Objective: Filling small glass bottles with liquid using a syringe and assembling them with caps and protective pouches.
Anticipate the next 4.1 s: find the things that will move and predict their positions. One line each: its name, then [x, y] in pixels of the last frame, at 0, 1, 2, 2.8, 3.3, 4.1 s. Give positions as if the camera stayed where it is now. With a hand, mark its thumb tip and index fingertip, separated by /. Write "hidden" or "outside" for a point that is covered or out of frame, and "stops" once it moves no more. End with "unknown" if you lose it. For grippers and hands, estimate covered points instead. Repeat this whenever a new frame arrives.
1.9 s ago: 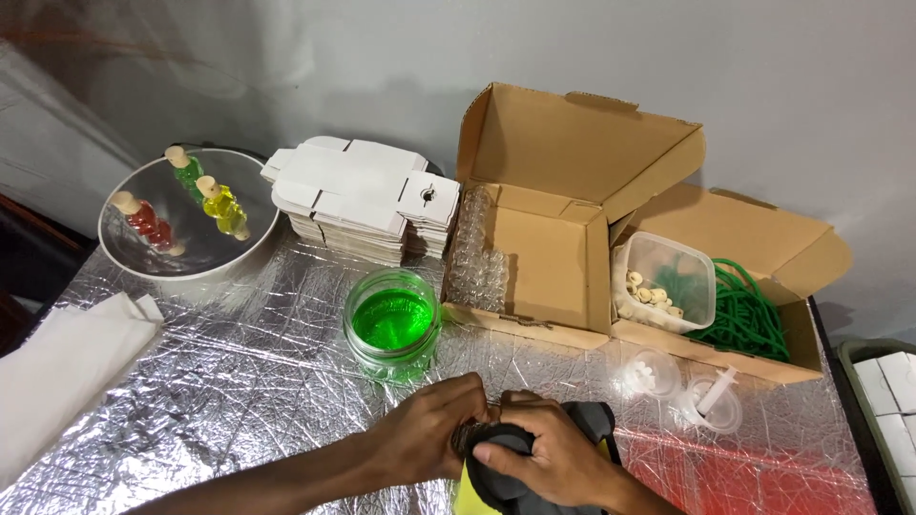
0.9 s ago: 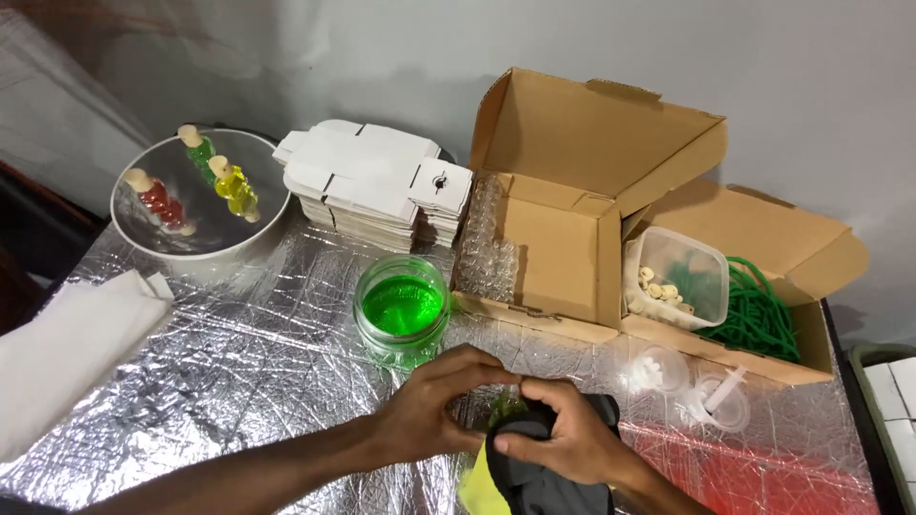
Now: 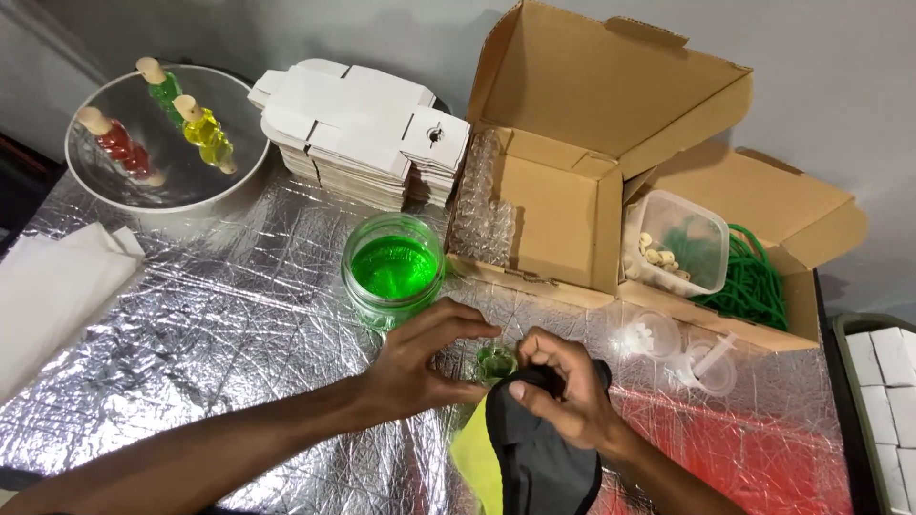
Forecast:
black and yellow cloth: [527, 458] [519, 436] [526, 432] [538, 431] [539, 440] [543, 441]
left hand: [495, 400]/[493, 331] [473, 393]/[506, 348] [466, 373]/[501, 333] [490, 393]/[499, 327] [494, 404]/[503, 339] [494, 434]/[515, 362]
right hand: [514, 388]/[524, 381] [500, 368]/[520, 364] [502, 356]/[532, 364] [502, 356]/[547, 377] [482, 391]/[517, 391] [496, 386]/[504, 384]

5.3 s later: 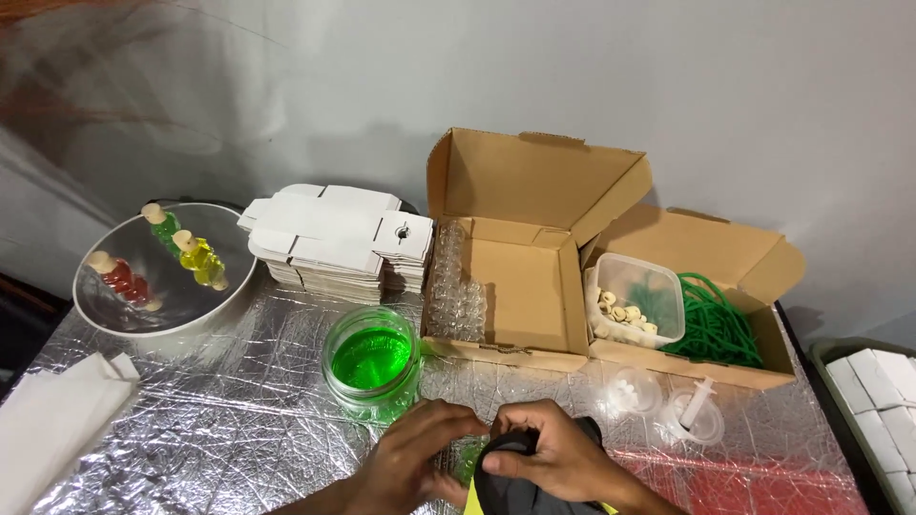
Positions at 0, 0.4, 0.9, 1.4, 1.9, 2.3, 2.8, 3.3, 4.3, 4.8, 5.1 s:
black and yellow cloth: [521, 494] [504, 480] [530, 511] outside outside outside outside outside [526, 514] outside outside
left hand: [477, 511]/[483, 431] [485, 483]/[502, 449] [470, 480]/[492, 431] [478, 488]/[479, 421] [478, 489]/[493, 443] [474, 485]/[486, 436] [472, 496]/[482, 432] [443, 468]/[487, 436] [483, 471]/[500, 427] [476, 464]/[483, 443] [474, 472]/[474, 475]
right hand: [483, 461]/[500, 458] [468, 475]/[516, 461] [471, 474]/[506, 466] [491, 460]/[509, 473] [474, 469]/[499, 474] [466, 480]/[496, 475] [476, 455]/[507, 474] [471, 458]/[508, 475] [482, 453]/[507, 474] [466, 489]/[476, 474] [469, 484]/[479, 486]

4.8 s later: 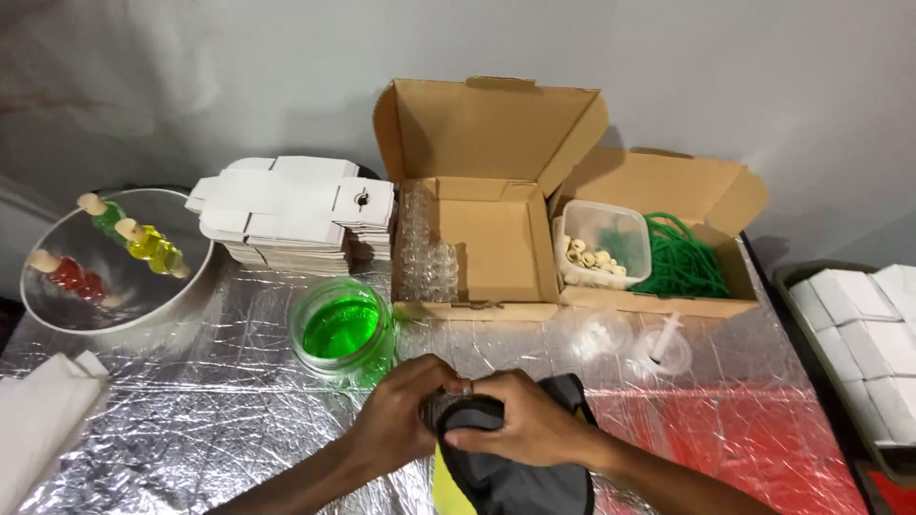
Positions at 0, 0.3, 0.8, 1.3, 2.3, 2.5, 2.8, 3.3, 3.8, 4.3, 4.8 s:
small glass bottle of green liquid: [437, 409] [437, 410] [439, 413] [441, 398] [438, 401] [435, 396] [439, 396] [429, 412] [424, 419] [433, 415] [437, 432]
left hand: [456, 412]/[459, 391] [453, 419]/[452, 422] [474, 435]/[463, 394] [466, 428]/[453, 386] [464, 423]/[447, 383] [466, 421]/[445, 383] [461, 418]/[445, 377] [436, 432]/[434, 409] [458, 444]/[429, 414] [452, 445]/[439, 415] [451, 447]/[440, 425]
right hand: [445, 435]/[455, 420] [447, 430]/[460, 431] [456, 411]/[490, 424] [449, 419]/[454, 418] [476, 368]/[502, 416] [476, 363]/[488, 387] [497, 356]/[490, 348] [456, 400]/[457, 400] [448, 406]/[455, 405] [458, 407]/[455, 409] [460, 413]/[467, 409]

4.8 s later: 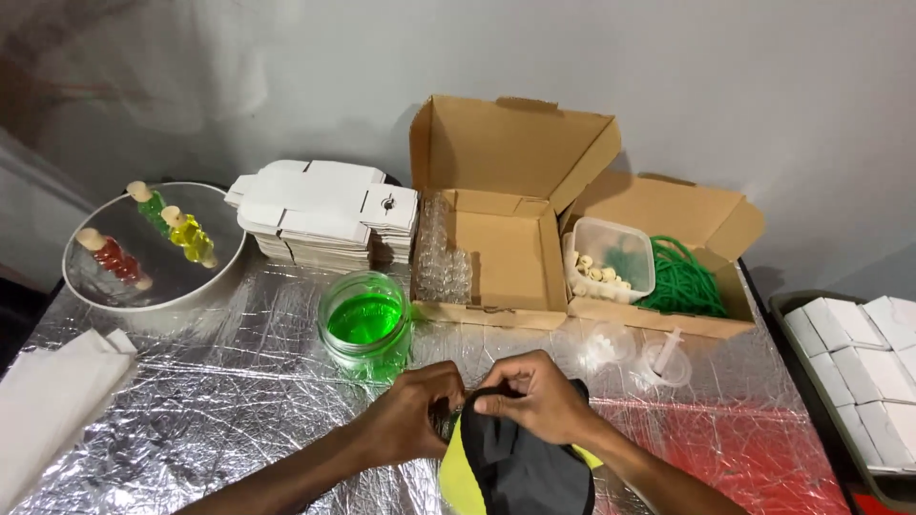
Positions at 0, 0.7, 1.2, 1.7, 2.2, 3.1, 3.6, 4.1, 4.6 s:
black and yellow cloth: [518, 461] [515, 460] [522, 467] [521, 466] [516, 452] [512, 463] [508, 437] [511, 448] [520, 471]
small glass bottle of green liquid: [449, 421] [448, 410] [452, 417] [455, 417] [453, 394] [443, 404] hidden hidden hidden
left hand: [461, 436]/[453, 413] [459, 440]/[450, 410] [459, 451]/[451, 409] [460, 455]/[451, 412] [462, 427]/[433, 389] [476, 410]/[468, 392] [482, 417]/[486, 361] [464, 393]/[489, 364] [474, 395]/[492, 371]
right hand: [474, 402]/[479, 400] [471, 391]/[468, 390] [483, 393]/[471, 386] [497, 394]/[477, 394] [502, 369]/[495, 360] [461, 392]/[473, 412] [480, 385]/[490, 403] [485, 390]/[519, 407] [489, 387]/[496, 418]

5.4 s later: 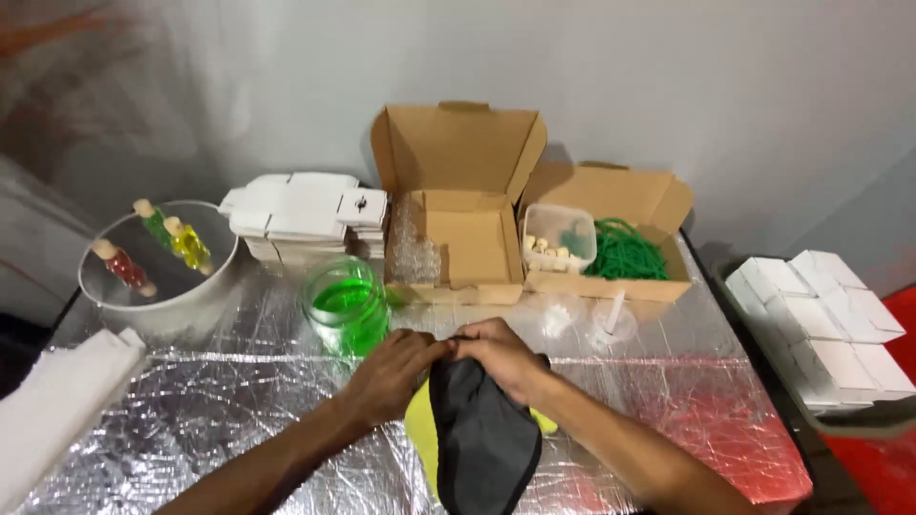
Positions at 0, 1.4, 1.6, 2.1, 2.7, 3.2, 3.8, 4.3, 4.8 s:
black and yellow cloth: [478, 429] [464, 417] [460, 411] [458, 419] [461, 415] [467, 404] [463, 399] [466, 396] [472, 412]
small glass bottle of green liquid: hidden hidden [420, 345] [420, 350] [424, 352] [433, 354] [435, 363] [436, 365] [430, 353]
left hand: [435, 361]/[451, 342] [418, 358]/[430, 303] [416, 369]/[427, 294] [415, 359]/[422, 292] [425, 377]/[430, 295] [430, 378]/[437, 292] [435, 386]/[440, 309] [438, 383]/[443, 318] [435, 373]/[441, 312]
right hand: [444, 349]/[446, 351] [425, 373]/[436, 350] [428, 370]/[432, 336] [423, 381]/[428, 333] [439, 386]/[422, 345] [451, 385]/[419, 350] [431, 385]/[420, 360] [439, 371]/[419, 346] [455, 375]/[431, 340]

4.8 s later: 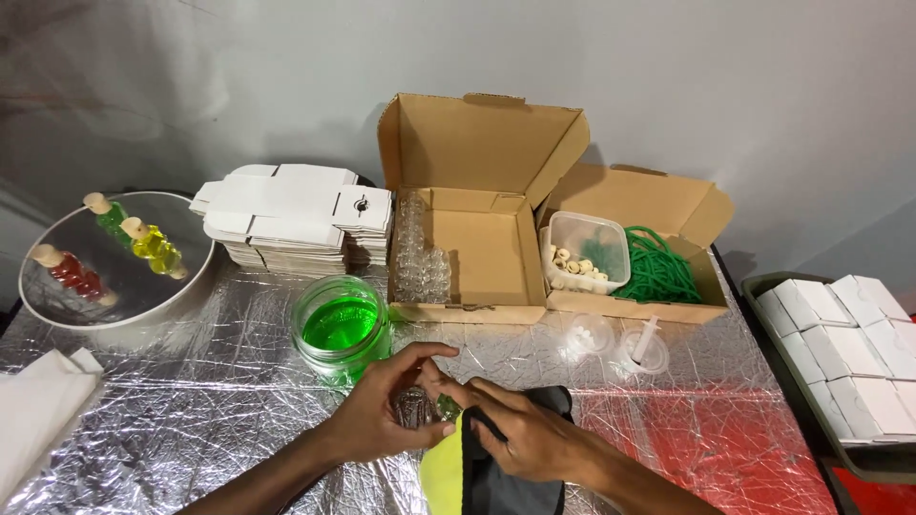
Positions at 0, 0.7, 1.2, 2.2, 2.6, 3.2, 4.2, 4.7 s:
black and yellow cloth: [492, 472] [499, 461] [501, 472] [499, 482] [496, 480] [496, 468] [501, 485] [501, 489]
left hand: [452, 431]/[459, 356] [443, 431]/[440, 347] [441, 424]/[434, 351] [437, 430]/[444, 350] [444, 394]/[464, 382] [454, 421]/[461, 369] [439, 424]/[469, 401] [456, 425]/[462, 391]
right hand: [471, 425]/[444, 382] [476, 381]/[469, 385] [468, 404]/[476, 399] [446, 429]/[449, 401] [434, 424]/[459, 425] [465, 399]/[490, 425] [468, 407]/[453, 401] outside/[738, 498]

